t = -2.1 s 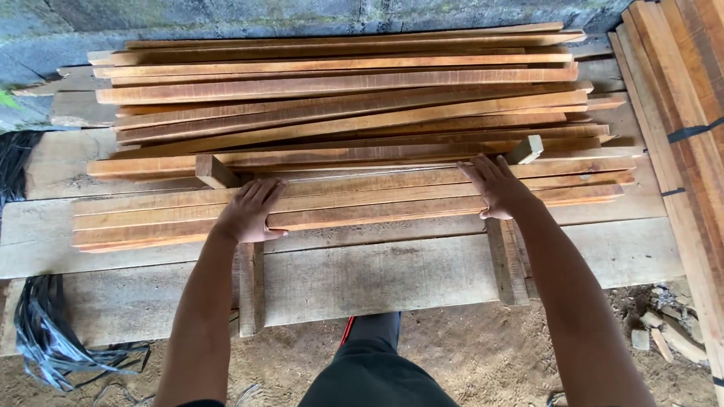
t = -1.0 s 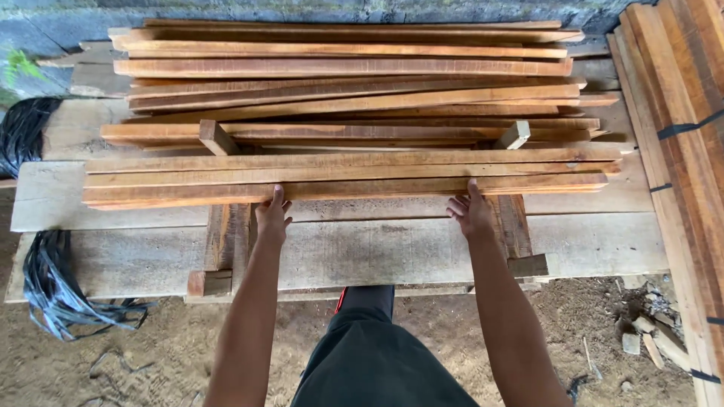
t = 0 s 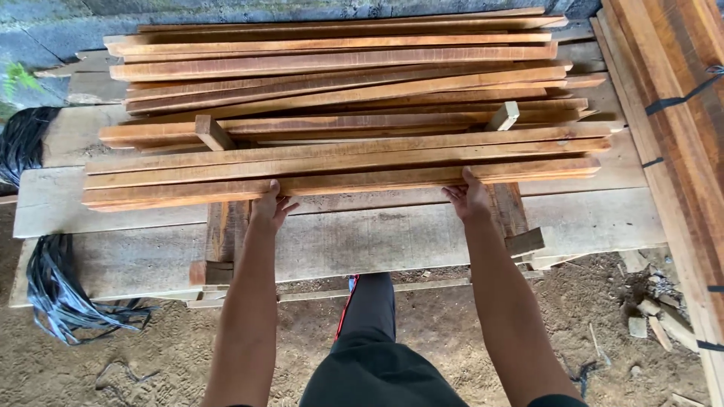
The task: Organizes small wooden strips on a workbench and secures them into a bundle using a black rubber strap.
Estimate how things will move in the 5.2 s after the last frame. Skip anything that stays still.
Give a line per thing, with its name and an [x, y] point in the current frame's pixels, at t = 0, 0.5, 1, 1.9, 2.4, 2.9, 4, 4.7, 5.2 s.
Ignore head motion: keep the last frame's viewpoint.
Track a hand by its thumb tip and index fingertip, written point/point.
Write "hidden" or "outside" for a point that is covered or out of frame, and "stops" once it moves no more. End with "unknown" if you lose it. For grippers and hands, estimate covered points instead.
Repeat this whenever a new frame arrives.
narrow stack of reddish wooden strips: [345, 182] [342, 217] [341, 244] [344, 241] [345, 240] [351, 236] [339, 251] [335, 239] [337, 244]
left hand: [275, 180]/[273, 189] [270, 215]/[269, 223] [268, 245]/[271, 251] [262, 257]/[258, 251] [314, 251]/[310, 243] [341, 245]/[338, 234] [281, 244]/[266, 249] [318, 228]/[312, 231] [341, 245]/[342, 239]
right hand: [468, 163]/[464, 174] [471, 202]/[468, 209] [477, 225]/[472, 230] [482, 242]/[487, 232] [457, 240]/[457, 230] [404, 237]/[404, 228] [434, 238]/[456, 238] [398, 225]/[419, 227] [357, 235]/[356, 231]

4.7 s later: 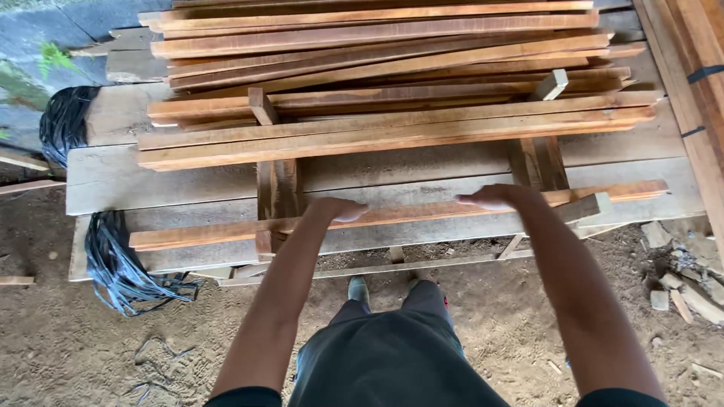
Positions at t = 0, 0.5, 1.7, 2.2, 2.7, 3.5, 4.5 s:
narrow stack of light tan wooden strips: [390, 132] [390, 132] [391, 142] [383, 142] [388, 148] [392, 159] [390, 165]
left hand: [373, 205]/[360, 211] [388, 223]/[387, 219] [315, 143]/[311, 160] [315, 142]/[312, 158] [316, 148]/[315, 161] [319, 158]/[316, 172] [317, 178]/[315, 175]
right hand: [453, 199]/[467, 203] [406, 213]/[401, 210] [491, 120]/[492, 131] [491, 122]/[491, 137] [498, 125]/[490, 144] [500, 134]/[501, 151] [510, 133]/[536, 142]

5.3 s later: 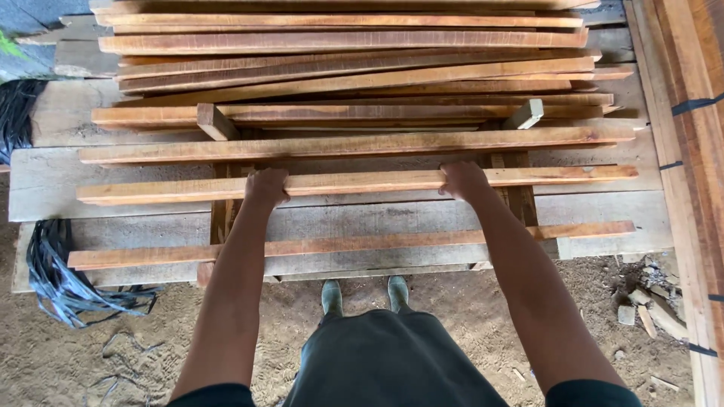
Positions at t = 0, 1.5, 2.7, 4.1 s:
narrow stack of light tan wooden strips: [355, 182] [350, 223] [352, 223] [353, 229]
left hand: [286, 200]/[284, 184] [294, 212]/[281, 227] [281, 253]/[274, 225] [324, 219]/[307, 232]
right hand: [442, 193]/[445, 178] [422, 226]/[445, 217] [462, 243]/[456, 214] [387, 228]/[421, 242]

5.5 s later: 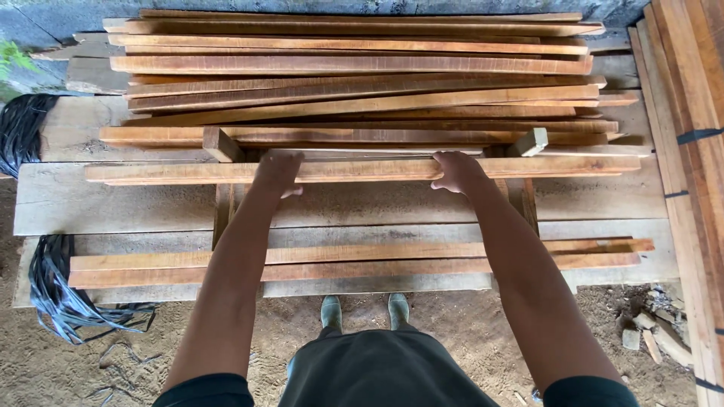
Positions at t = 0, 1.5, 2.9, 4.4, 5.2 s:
narrow stack of brown wooden strips: [361, 171] [358, 180] [356, 239] stops
left hand: [296, 187]/[297, 154] [300, 192]/[293, 174] [318, 238]/[295, 237] [363, 244]/[349, 235] [263, 234]/[257, 239]
right hand: [434, 188]/[437, 165] [426, 190]/[436, 174] [422, 235]/[439, 236] [370, 242]/[387, 238] [478, 223]/[491, 234]

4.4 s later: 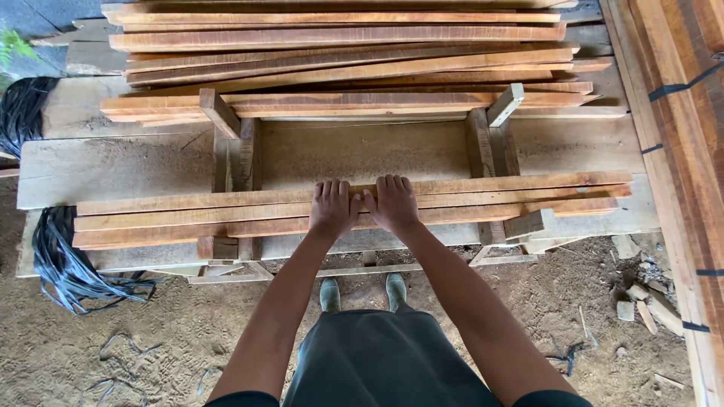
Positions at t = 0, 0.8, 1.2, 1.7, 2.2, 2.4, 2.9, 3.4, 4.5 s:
left hand: [359, 196]/[346, 189] [264, 189]/[259, 194] [265, 188]/[263, 194] [313, 197]/[310, 191] [433, 228]/[412, 182] [435, 229]/[418, 181] [434, 226]/[424, 179] [438, 225]/[429, 180] [321, 233]/[316, 190]
right hand: [365, 189]/[381, 188] [466, 170]/[480, 182] [472, 172]/[480, 182] [466, 174]/[473, 189] [438, 181]/[449, 188] [439, 180]/[449, 185] [532, 179]/[537, 180] [538, 177]/[543, 179] [415, 233]/[418, 174]

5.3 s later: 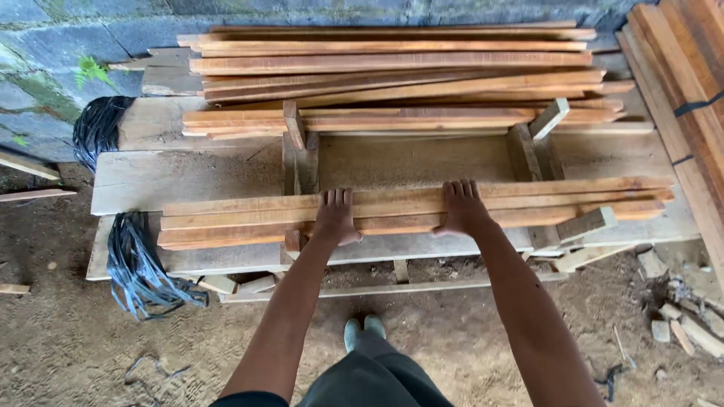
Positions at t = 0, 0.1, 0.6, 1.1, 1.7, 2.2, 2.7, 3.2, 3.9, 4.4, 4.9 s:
black rubber strap: hidden hidden hidden hidden hidden hidden hidden hidden [135, 243] [90, 256] [177, 209]
left hand: [357, 236]/[350, 194] [357, 236]/[350, 194] [355, 237]/[349, 194] [351, 241]/[346, 198] [227, 219]/[215, 210] [197, 217]/[190, 199] [201, 224]/[190, 200] [193, 235]/[187, 211] [140, 232]/[140, 237] [68, 209]/[73, 218] [169, 215]/[171, 214]
right hand: [435, 237]/[445, 187] [425, 238]/[437, 189] [383, 236]/[384, 192] [381, 207]/[393, 190] [299, 220]/[317, 202] [277, 218]/[298, 198] [261, 213]/[291, 203] [200, 252]/[222, 205] [202, 252]/[222, 204] [201, 251]/[221, 205] [196, 198]/[189, 204]

